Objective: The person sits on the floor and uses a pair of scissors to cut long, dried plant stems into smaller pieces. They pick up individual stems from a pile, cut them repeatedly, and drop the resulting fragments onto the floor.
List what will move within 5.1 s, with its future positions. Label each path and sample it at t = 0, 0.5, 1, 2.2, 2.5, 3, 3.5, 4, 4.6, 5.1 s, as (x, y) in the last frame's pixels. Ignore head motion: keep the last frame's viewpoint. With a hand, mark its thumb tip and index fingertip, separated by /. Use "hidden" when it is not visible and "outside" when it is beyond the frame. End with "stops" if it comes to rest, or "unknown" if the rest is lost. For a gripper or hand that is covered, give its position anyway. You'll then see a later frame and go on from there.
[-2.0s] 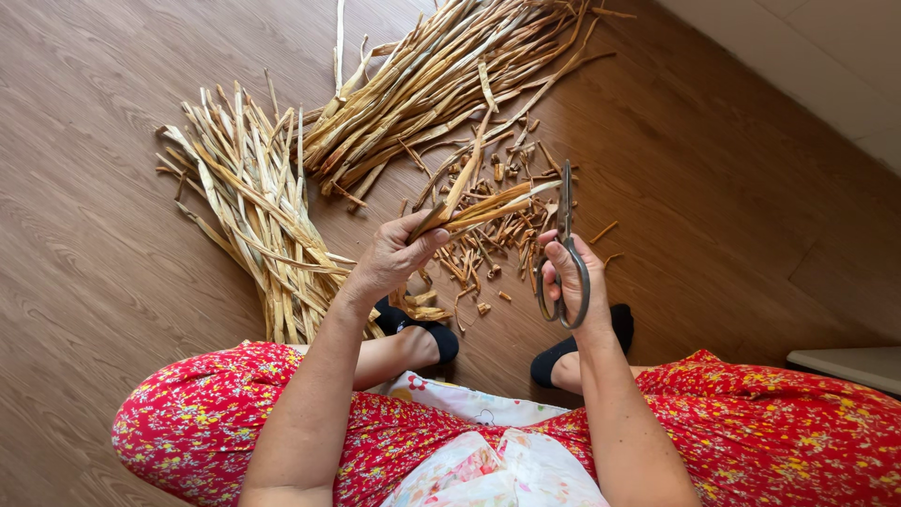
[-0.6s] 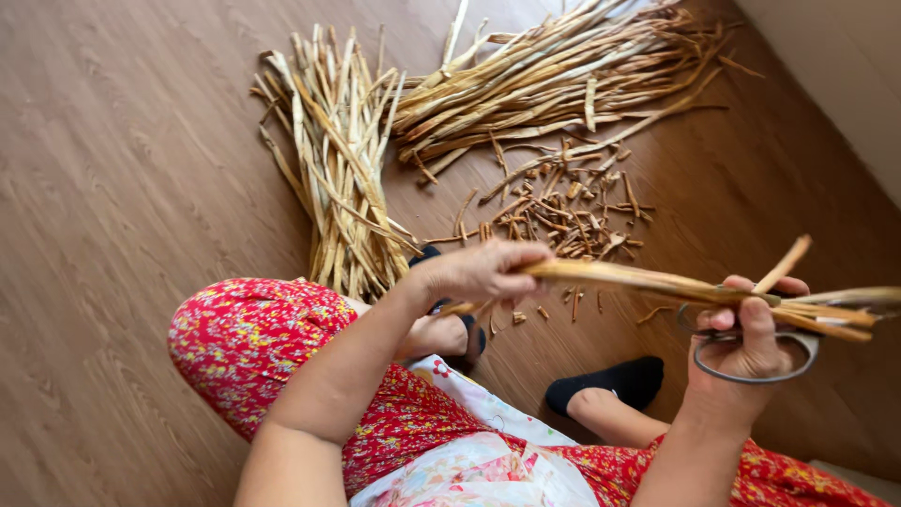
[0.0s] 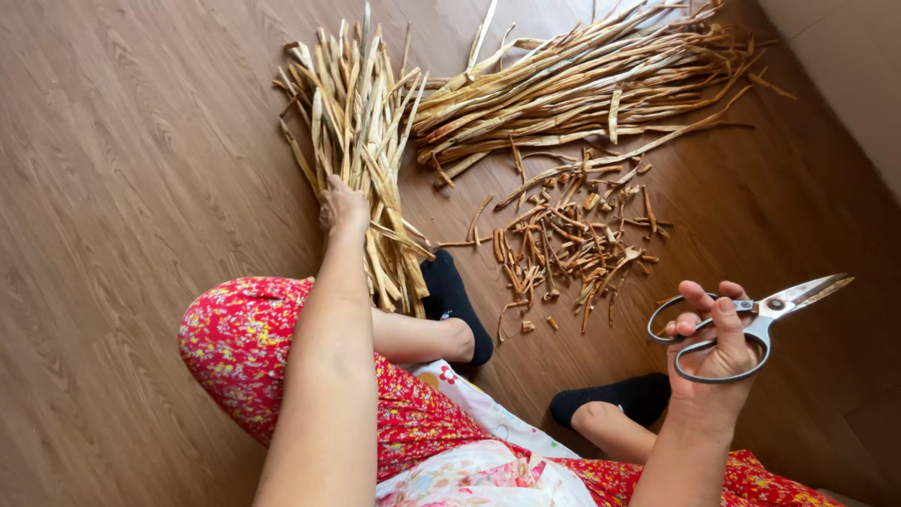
metal scissors with grey handles: (750, 317) (740, 310) (705, 295) (641, 302) (644, 304) (633, 281) (670, 288) (726, 294) (701, 293) (632, 298)
small bunch of dried stems: hidden hidden hidden (640, 262) (620, 295) (575, 309) (583, 311) (584, 321) (557, 286) (528, 260)
left hand: (357, 185)/(332, 170) (419, 224)/(411, 169) (424, 119)/(417, 117) (589, 313)/(570, 294) (607, 266)/(602, 310) (596, 258)/(607, 257) (603, 314)/(614, 316) (599, 320)/(613, 327) (593, 278)/(604, 277) (567, 242)/(571, 241)
right hand: (724, 299)/(731, 285) (714, 295)/(718, 281) (682, 284)/(684, 272) (601, 314)/(642, 274) (601, 317)/(628, 278) (594, 298)/(612, 276) (624, 295)/(665, 276) (670, 298)/(710, 280) (669, 296)/(699, 268) (604, 318)/(622, 280)

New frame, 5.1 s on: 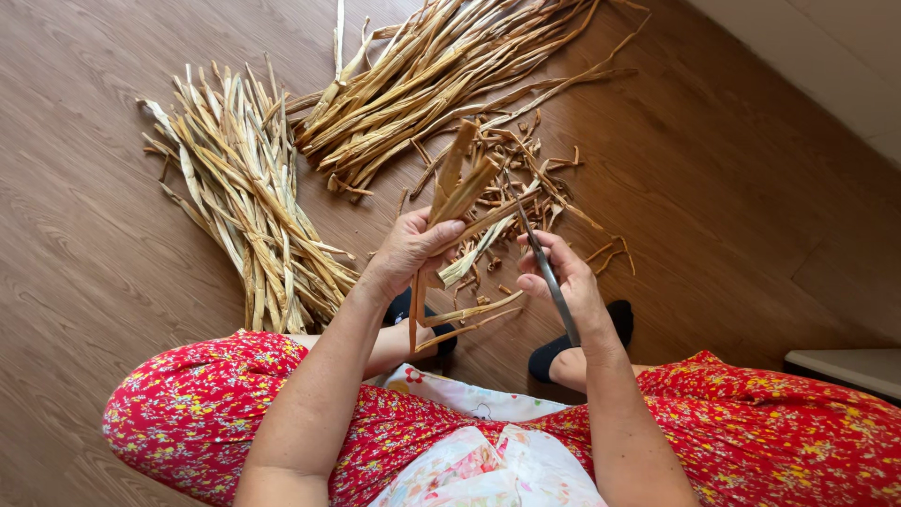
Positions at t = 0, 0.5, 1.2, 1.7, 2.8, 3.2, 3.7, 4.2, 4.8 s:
metal scissors with grey handles: (538, 253) (560, 240) (583, 231) (696, 279) (577, 248) (536, 259) (561, 246) (569, 246) (553, 253)
small bunch of dried stems: (429, 253) (438, 257) (508, 279) (543, 269) (374, 199) (440, 218) (444, 221) (447, 229) (446, 233)
left hand: (456, 224)/(464, 221) (472, 227)/(478, 223) (533, 293)/(532, 269) (502, 240)/(542, 233) (390, 173)/(408, 167) (470, 217)/(477, 213) (471, 221)/(479, 216) (479, 229)/(483, 228) (479, 233)/(479, 213)
right hand: (518, 282)/(525, 240) (532, 260)/(544, 234) (539, 250)/(558, 218) (618, 303)/(654, 252) (549, 258)/(558, 235) (511, 285)/(522, 251) (529, 269)/(546, 236) (543, 259)/(552, 242) (528, 267)/(540, 242)

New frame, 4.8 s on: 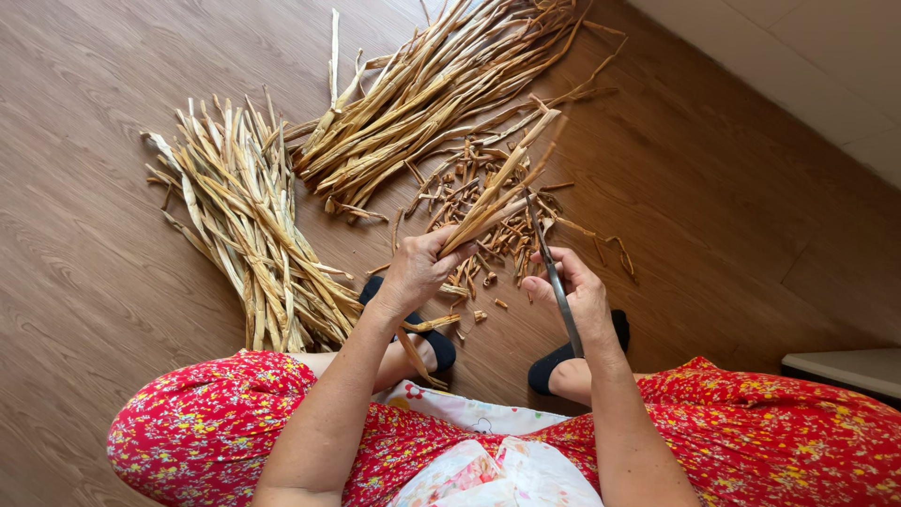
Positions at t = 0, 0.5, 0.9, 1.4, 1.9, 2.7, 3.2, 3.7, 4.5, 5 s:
metal scissors with grey handles: (549, 268) (556, 265) (591, 244) (601, 250) (575, 248) (495, 300) (613, 246) (582, 246) (547, 251) (540, 254)
small bunch of dried stems: (443, 251) (446, 254) (440, 268) (429, 269) (425, 266) (470, 233) (585, 237) (226, 208) hidden hidden
left hand: (475, 249)/(475, 230) (478, 253)/(478, 234) (474, 278)/(483, 269) (454, 278)/(462, 275) (452, 275)/(461, 272) (488, 234)/(497, 232) (489, 296)/(493, 283) (236, 215)/(214, 217) (360, 197)/(361, 179) (360, 175)/(363, 173)
right hand: (524, 281)/(536, 257) (532, 279)/(537, 261) (603, 254)/(566, 233) (578, 257)/(582, 231) (577, 253)/(555, 233) (460, 315)/(475, 278) (579, 243)/(574, 232) (562, 242)/(559, 234) (529, 256)/(528, 246) (522, 256)/(523, 247)

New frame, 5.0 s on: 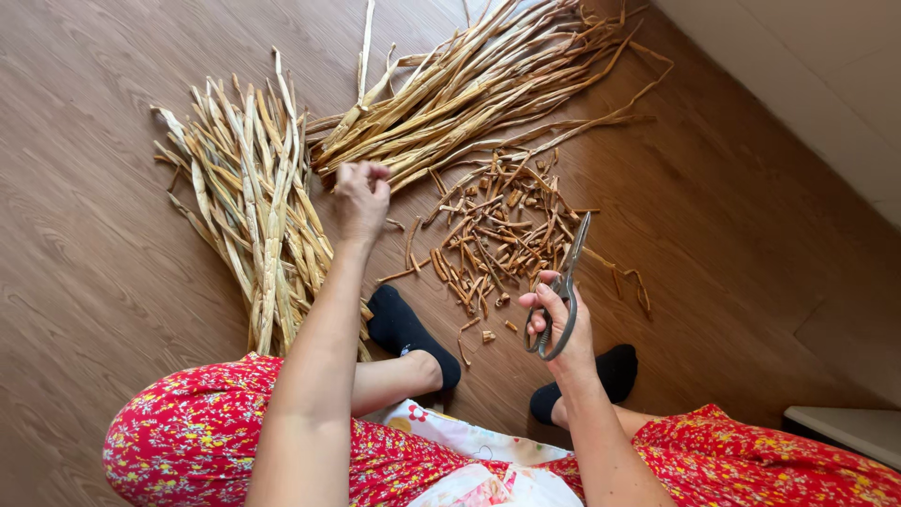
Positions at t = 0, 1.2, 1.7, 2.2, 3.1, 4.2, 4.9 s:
metal scissors with grey handles: (563, 286) (530, 305) (553, 284) (510, 300) (525, 261) (542, 284) (522, 291)
single long dried stem: hidden (483, 250) (434, 223) (385, 227) (117, 205) hidden hidden
left hand: (382, 179)/(385, 177) (493, 265)/(485, 211) (434, 224)/(438, 221) (369, 191)/(382, 180) (137, 254)/(121, 243) (391, 188)/(389, 151) (407, 178)/(412, 173)
right hand: (544, 286)/(545, 276) (508, 330)/(518, 298) (533, 291)/(534, 291) (501, 298)/(502, 306) (511, 257)/(510, 263) (529, 293)/(525, 283) (505, 300)/(505, 290)

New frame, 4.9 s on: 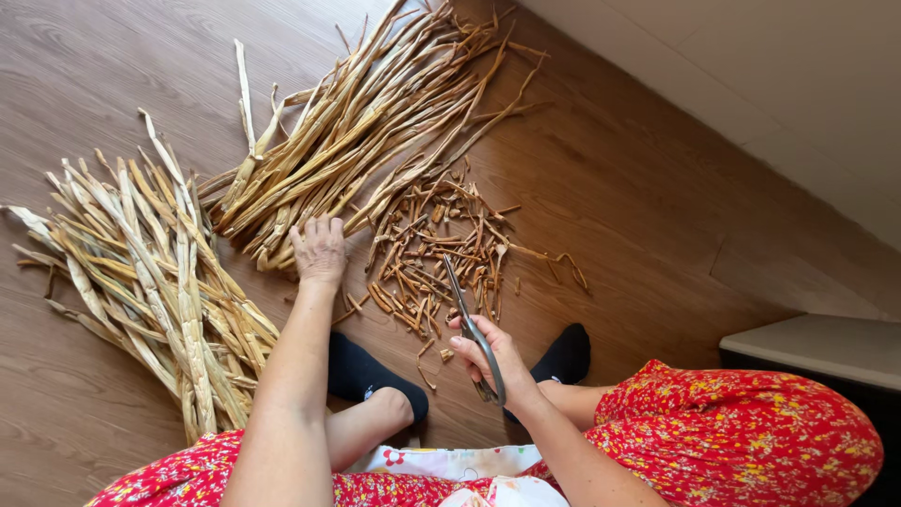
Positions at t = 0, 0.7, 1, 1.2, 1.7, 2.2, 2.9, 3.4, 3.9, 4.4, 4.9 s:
metal scissors with grey handles: (469, 327) (522, 310) (545, 307) (538, 308) (543, 304) (548, 311) (489, 325) (529, 313) (509, 321) (553, 311) (538, 313)
small bunch of dried stems: hidden (437, 174) (467, 220) (466, 232) (450, 249) (362, 276) (361, 283) (363, 285) (381, 292) (395, 296) (393, 295)
left hand: (329, 231)/(333, 224) (440, 193)/(450, 188) (475, 239)/(483, 227) (478, 258)/(485, 245) (495, 280)/(504, 263) (392, 270)/(394, 254) (405, 274)/(404, 255) (403, 275)/(404, 256) (424, 284)/(427, 262) (449, 292)/(450, 273) (451, 293)/(454, 274)
right hand: (454, 341)/(452, 329) (502, 316)/(502, 303) (516, 314)/(529, 292) (502, 318)/(522, 292) (513, 313)/(524, 301) (517, 321)/(526, 305) (464, 347)/(475, 319) (498, 324)/(506, 307) (483, 328)/(494, 304) (516, 317)/(533, 294) (500, 320)/(521, 299)

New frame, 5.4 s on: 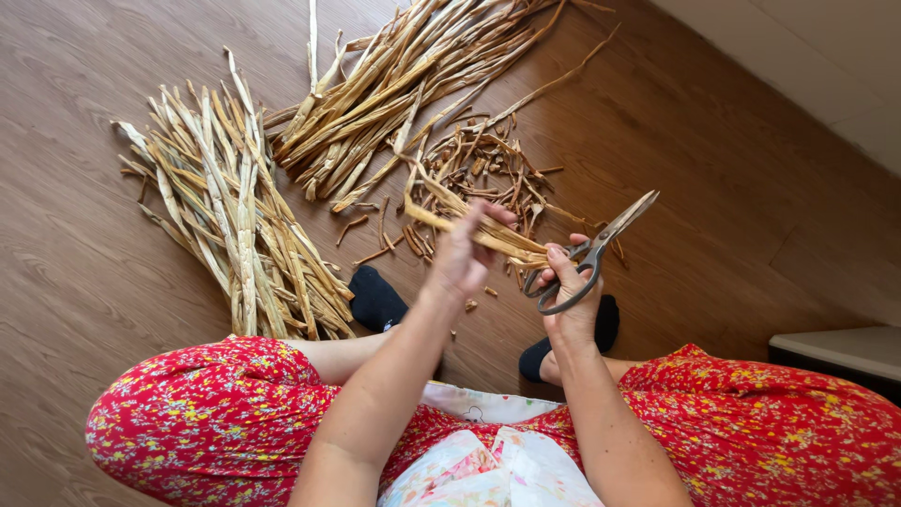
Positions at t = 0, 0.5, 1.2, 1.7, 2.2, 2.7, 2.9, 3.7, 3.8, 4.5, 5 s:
metal scissors with grey handles: (591, 251) (548, 262) (520, 251) (572, 239) (547, 243) (523, 245) (504, 258) (574, 241) (571, 243) (562, 245) (545, 243)
small bunch of dried stems: (443, 214) (385, 203) (454, 224) (441, 206) (437, 242) (440, 207) (476, 207) (219, 181) (208, 198) (245, 217) hidden
left hand: (478, 202)/(493, 211) (366, 163)/(390, 153) (455, 237)/(463, 206) (441, 224)/(449, 208) (432, 260)/(446, 249) (448, 212)/(464, 213) (478, 213)/(490, 202) (217, 150)/(222, 133) (213, 204)/(202, 200) (277, 242)/(236, 216) (342, 149)/(329, 125)
right hand: (555, 252)/(576, 239) (528, 268)/(543, 254) (499, 280)/(526, 239) (548, 249)/(551, 239) (541, 246)/(528, 236) (485, 277)/(504, 239) (474, 281)/(488, 251) (557, 238)/(560, 228) (555, 239)/(558, 229) (547, 243)/(550, 232) (529, 246)/(532, 236)

